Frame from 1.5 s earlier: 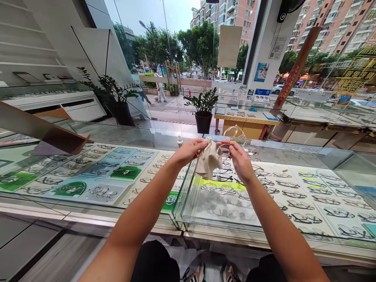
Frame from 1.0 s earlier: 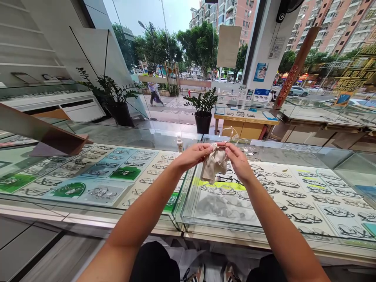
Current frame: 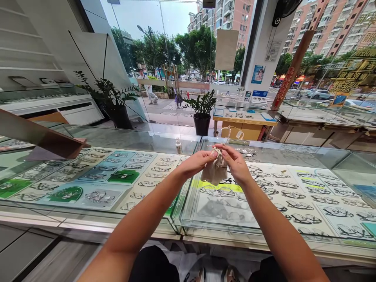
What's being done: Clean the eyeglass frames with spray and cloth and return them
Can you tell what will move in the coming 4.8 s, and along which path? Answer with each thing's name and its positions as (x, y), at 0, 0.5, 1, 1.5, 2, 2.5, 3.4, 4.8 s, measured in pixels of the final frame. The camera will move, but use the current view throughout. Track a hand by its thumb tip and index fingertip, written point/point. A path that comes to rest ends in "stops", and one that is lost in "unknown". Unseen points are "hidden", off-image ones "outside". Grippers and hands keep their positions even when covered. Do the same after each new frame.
beige cleaning cloth: (214, 169) (213, 166) (214, 164) (215, 165) (216, 166) (211, 159) (212, 160) (198, 153)
clear-framed eyeglasses: (223, 146) (223, 147) (223, 147) (223, 147) (223, 147) (222, 145) (220, 153) (220, 146)
left hand: (219, 155)/(219, 163) (220, 160)/(222, 152) (223, 158)/(224, 155) (221, 152)/(226, 153) (220, 150)/(223, 152) (209, 142)/(212, 150) (219, 154)/(216, 149) (196, 132)/(200, 139)
right hand: (222, 151)/(215, 147) (221, 152)/(216, 147) (222, 152)/(217, 147) (225, 149)/(219, 149) (222, 150)/(219, 150) (227, 150)/(224, 153) (216, 159)/(216, 161) (227, 149)/(225, 153)

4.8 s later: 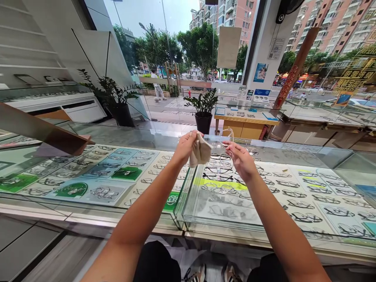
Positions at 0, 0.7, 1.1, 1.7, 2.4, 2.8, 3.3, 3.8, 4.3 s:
beige cleaning cloth: (200, 150) (191, 166) hidden hidden (187, 160) stops
clear-framed eyeglasses: (222, 144) (229, 140) (225, 150) (225, 145) (227, 107) (228, 104) stops
left hand: (199, 130)/(202, 137) (202, 154)/(199, 150) (222, 157)/(220, 137) (217, 152)/(207, 137) (218, 118)/(208, 103) (218, 112)/(206, 96) stops
right hand: (229, 146)/(227, 151) (235, 143)/(234, 147) (227, 153)/(228, 159) (232, 151)/(236, 139) (239, 119)/(246, 107) (241, 116)/(250, 102) (240, 115)/(247, 102) (240, 115)/(248, 100) (241, 115)/(249, 100)

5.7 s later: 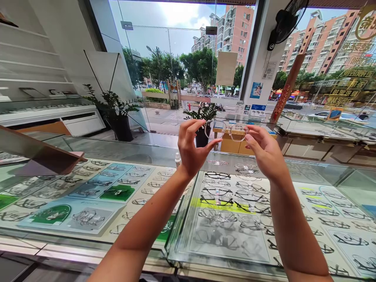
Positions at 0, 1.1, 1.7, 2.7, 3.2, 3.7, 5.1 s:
clear-framed eyeglasses: (226, 131) (228, 131) (226, 133) (225, 142) (224, 144) (226, 142) (222, 165)
left hand: (222, 141)/(205, 122) (221, 137)/(204, 122) (217, 140)/(203, 122) (228, 151)/(223, 130) (222, 153)/(223, 131) (228, 146)/(225, 151) (219, 167)/(219, 167)
right hand: (245, 137)/(244, 127) (250, 131)/(247, 133) (247, 133)/(247, 132) (233, 144)/(234, 147) (230, 150)/(228, 152) (228, 145)/(226, 147) (236, 142)/(238, 153)

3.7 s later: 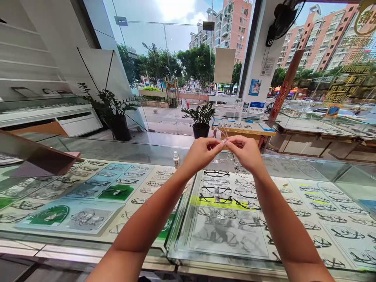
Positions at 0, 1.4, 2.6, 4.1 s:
clear-framed eyeglasses: (223, 140) (221, 163) (235, 135) (221, 138)
left hand: (225, 144)/(223, 149) (218, 165)/(217, 165) (223, 140)/(232, 140) (223, 140)/(219, 142)
right hand: (225, 143)/(224, 145) (234, 140)/(236, 151) (227, 144)/(231, 150) (229, 141)/(225, 135)

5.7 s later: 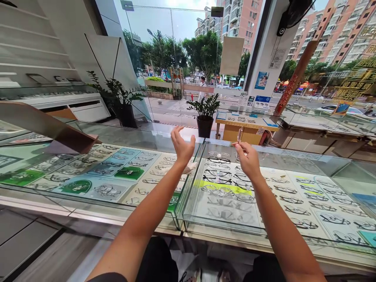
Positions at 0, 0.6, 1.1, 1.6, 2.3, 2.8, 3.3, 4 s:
clear-framed eyeglasses: (240, 139) (236, 146) (233, 148) (222, 152) (220, 156) (226, 157) (228, 152) (228, 152)
small white spray bottle: hidden (182, 145) (193, 144) (203, 150) (208, 155) (214, 161) (192, 140) (185, 145)
left hand: (193, 136)/(184, 127) (189, 149)/(181, 143) (199, 139)/(197, 146) (201, 136)/(203, 157) (215, 147)/(208, 163) (224, 160)/(210, 169) (195, 143)/(194, 142) (184, 145)/(173, 136)
right hand: (236, 145)/(231, 145) (233, 151)/(228, 151) (231, 152)/(226, 154) (224, 156)/(218, 161) (219, 159)/(213, 167) (226, 153)/(219, 158) (229, 151)/(222, 155) (229, 151)/(223, 155)

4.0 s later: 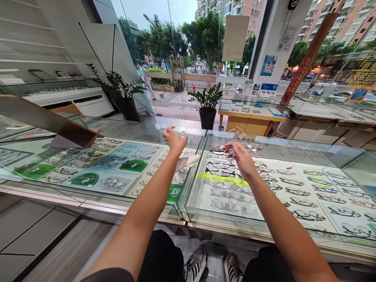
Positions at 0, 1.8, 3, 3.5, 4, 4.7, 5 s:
beige cleaning cloth: (187, 162) (208, 151) (210, 155) (212, 154) (213, 158) (213, 154) (215, 158)
left hand: (185, 137)/(174, 128) (212, 132)/(209, 138) (216, 136)/(212, 146) (216, 136)/(213, 145) (219, 137)/(217, 146) (212, 133)/(208, 144) (218, 138)/(214, 148)
right hand: (233, 143)/(226, 147) (233, 143)/(225, 147) (230, 150)/(220, 154) (227, 152)/(217, 155) (227, 152)/(216, 153) (240, 144)/(231, 146) (237, 145)/(227, 146)

